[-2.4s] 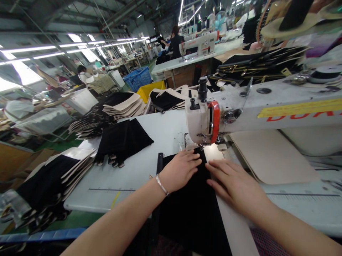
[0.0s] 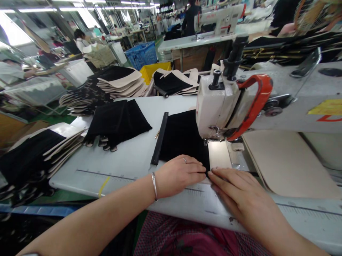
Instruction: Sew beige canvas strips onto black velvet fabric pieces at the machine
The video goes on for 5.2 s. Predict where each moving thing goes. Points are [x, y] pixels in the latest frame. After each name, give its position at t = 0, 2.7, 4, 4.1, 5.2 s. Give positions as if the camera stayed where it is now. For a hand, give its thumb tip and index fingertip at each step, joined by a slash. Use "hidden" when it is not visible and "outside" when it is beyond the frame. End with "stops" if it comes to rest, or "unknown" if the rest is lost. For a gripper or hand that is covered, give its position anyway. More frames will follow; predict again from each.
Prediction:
beige canvas panel: [219, 152] [63, 132] stops
black velvet piece with zipper: [181, 139] [18, 158] stops
beige canvas panel: [289, 163] [286, 155] [224, 232] [216, 223] [211, 202]
left hand: [199, 180]/[207, 179] [93, 160]/[81, 143] [198, 199]/[204, 185] [207, 182]/[211, 169] [158, 135]/[163, 127]
right hand: [220, 189]/[210, 176] [266, 180]/[264, 154] [253, 248]/[247, 211] [242, 229]/[235, 200] [239, 208]/[225, 192]

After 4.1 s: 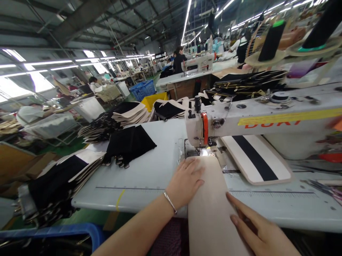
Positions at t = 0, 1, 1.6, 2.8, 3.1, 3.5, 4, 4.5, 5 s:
beige canvas panel: [211, 208] [209, 196] [210, 192] [221, 201] [220, 199] [220, 200] [217, 190] [217, 188] [214, 177]
black velvet piece with zipper: [131, 143] [131, 143] [129, 142] [188, 203] [188, 202] [187, 203] [184, 189] [185, 188] [183, 178]
left hand: [203, 181]/[205, 171] [162, 150]/[165, 143] [115, 143]/[118, 138] [193, 157]/[198, 156] [196, 159]/[200, 159] [197, 161]/[202, 160] [191, 244]/[208, 228] [204, 200]/[210, 182] [200, 219]/[208, 218]
right hand: [234, 215]/[229, 195] [232, 200]/[220, 190] [208, 174]/[204, 162] [204, 172]/[201, 159] [205, 172]/[202, 159] [205, 171]/[202, 160] [225, 251]/[217, 218] [223, 241]/[214, 218] [227, 223]/[212, 210]

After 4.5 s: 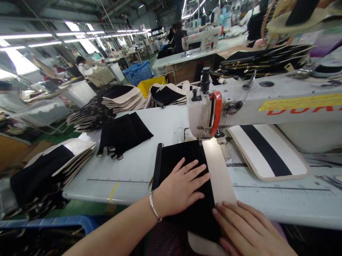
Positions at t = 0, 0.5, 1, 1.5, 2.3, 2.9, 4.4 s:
beige canvas panel: [221, 183] [220, 174] [217, 162] [214, 150] [213, 144] [216, 143] [196, 146]
black velvet piece with zipper: [184, 181] [182, 171] [180, 152] [180, 135] [178, 125] [178, 123] [185, 121]
left hand: [205, 196]/[213, 176] [201, 219]/[210, 216] [196, 190]/[204, 189] [195, 163]/[203, 164] [194, 149]/[200, 148] [193, 143]/[199, 147] [173, 122]/[168, 121]
right hand: [225, 241]/[216, 215] [231, 222]/[214, 207] [226, 205]/[209, 189] [214, 178]/[206, 167] [208, 161]/[203, 152] [208, 159]/[203, 148] [208, 160]/[204, 149]

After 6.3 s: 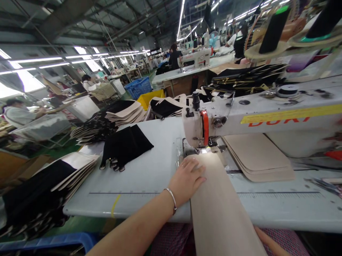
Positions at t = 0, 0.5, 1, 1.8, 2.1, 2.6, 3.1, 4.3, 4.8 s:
beige canvas panel: [220, 206] [212, 198] [208, 195] [211, 200] [212, 201] [212, 205] [225, 203] [214, 184] [219, 198]
black velvet piece with zipper: [126, 145] [126, 145] [126, 143] [148, 187] [152, 186] [131, 190] [192, 206] [185, 192] [183, 196]
left hand: [206, 179]/[206, 169] [202, 171]/[205, 162] [138, 153]/[136, 145] [166, 168]/[165, 157] [150, 151]/[145, 150] [127, 147]/[127, 143] [195, 158]/[196, 157] [202, 238]/[209, 201] [195, 250]/[210, 226]

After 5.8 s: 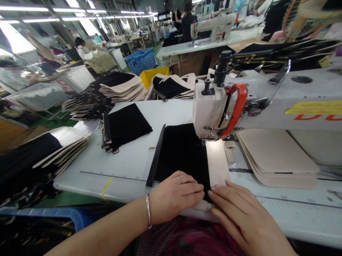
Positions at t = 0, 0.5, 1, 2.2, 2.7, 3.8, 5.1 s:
beige canvas panel: [217, 167] [217, 163] [216, 151] [215, 145] [208, 143] [59, 135] [59, 135]
black velvet piece with zipper: [180, 158] [180, 153] [179, 137] [178, 119] [181, 119] [16, 162] [16, 162]
beige canvas panel: [275, 151] [275, 151] [275, 151] [275, 151] [275, 151] [268, 151] [224, 221]
left hand: [196, 202]/[206, 197] [200, 197]/[208, 194] [198, 175]/[205, 173] [195, 144]/[202, 146] [171, 122]/[165, 114] [103, 169]/[95, 151] [203, 203]/[203, 177]
right hand: [216, 211]/[209, 195] [219, 204]/[209, 189] [216, 186]/[208, 172] [209, 158]/[205, 147] [210, 158]/[206, 148] [263, 171]/[262, 155] unknown

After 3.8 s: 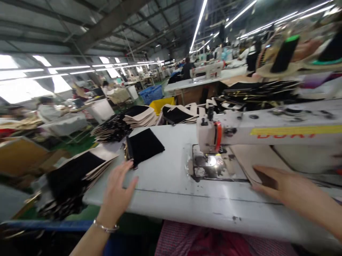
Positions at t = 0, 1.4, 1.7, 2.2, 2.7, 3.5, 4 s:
beige canvas panel: [262, 164] [232, 224] [221, 216] [220, 207] [219, 202] [222, 209] [220, 211]
black velvet piece with zipper: [145, 145] [145, 145] [145, 145] [145, 145] [147, 142] [172, 178] [153, 195]
left hand: [135, 178]/[132, 163] [214, 210]/[212, 188] [212, 185]/[214, 173] [210, 175]/[213, 166] [155, 151]/[156, 147] [177, 155]/[176, 148] [157, 138]/[158, 139]

